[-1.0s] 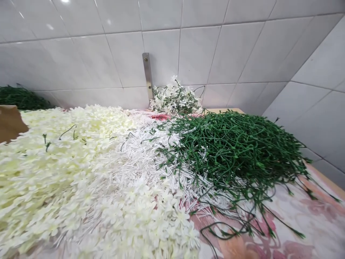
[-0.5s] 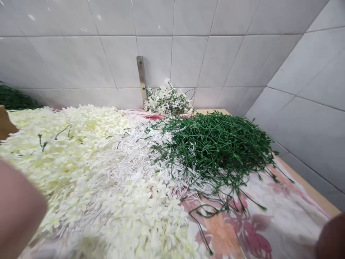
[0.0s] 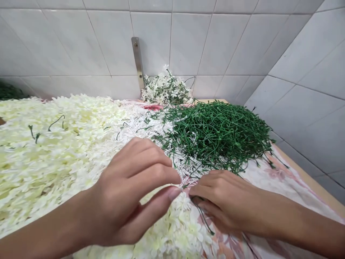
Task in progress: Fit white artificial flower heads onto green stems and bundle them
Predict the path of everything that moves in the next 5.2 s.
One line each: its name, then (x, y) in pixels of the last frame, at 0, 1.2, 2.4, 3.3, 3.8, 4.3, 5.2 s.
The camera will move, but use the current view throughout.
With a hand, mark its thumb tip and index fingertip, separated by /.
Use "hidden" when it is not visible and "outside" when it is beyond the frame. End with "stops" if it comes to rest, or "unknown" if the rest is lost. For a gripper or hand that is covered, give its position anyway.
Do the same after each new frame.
green plastic stem: (202, 213) (190, 186) (202, 185) (198, 182) (195, 190) (196, 194) (188, 195)
white artificial flower head: hidden hidden hidden (158, 169) (161, 161) (167, 165) (167, 173)
left hand: (170, 184)/(178, 188) (168, 164)/(171, 175) (164, 176)/(162, 183) (158, 163)/(156, 166) (158, 156)/(156, 158) (162, 161)/(163, 162) (164, 166)/(165, 168)
right hand: (203, 198)/(205, 207) (175, 172)/(172, 167) (190, 142)/(177, 144) (177, 147)/(172, 150) (171, 154)/(172, 160) (175, 150)/(180, 165) (169, 160)/(174, 174)

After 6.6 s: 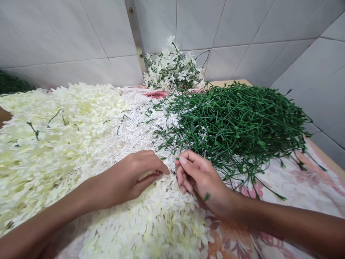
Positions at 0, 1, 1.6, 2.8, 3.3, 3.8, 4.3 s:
green plastic stem: (194, 187) (188, 173) (187, 174) (186, 199) (182, 194) (183, 193) (183, 191)
left hand: (161, 175)/(169, 177) (163, 168)/(168, 164) (168, 174)/(173, 164) (165, 166)/(168, 168) (162, 163)/(165, 166) (163, 165)/(167, 169) (162, 166)/(166, 170)
right hand: (178, 156)/(180, 167) (168, 173)/(172, 178) (168, 175)/(172, 181) (175, 163)/(174, 181) (172, 166)/(169, 182) (172, 166)/(171, 185) (172, 168)/(173, 187)

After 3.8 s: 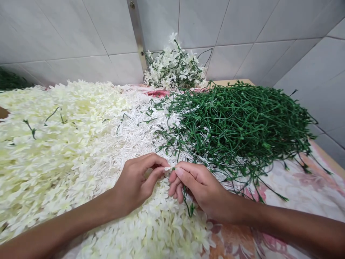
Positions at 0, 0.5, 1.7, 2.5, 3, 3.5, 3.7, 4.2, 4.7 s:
green plastic stem: (184, 196) (185, 194) (186, 197) (186, 173) (187, 180) (189, 176) (191, 176) (193, 192) (192, 202)
left hand: (163, 166)/(168, 171) (163, 168)/(167, 171) (165, 168)/(169, 172) (169, 177)/(173, 163) (172, 187)/(178, 199) (171, 183)/(178, 165) (168, 174)/(174, 168) (167, 169)/(167, 171) (165, 168)/(168, 170)
right hand: (173, 168)/(172, 187) (173, 169)/(174, 190) (173, 170)/(174, 188) (175, 170)/(176, 182) (167, 183)/(172, 186) (172, 174)/(175, 179) (173, 173)/(175, 178) (178, 164)/(174, 173) (179, 163)/(176, 182)

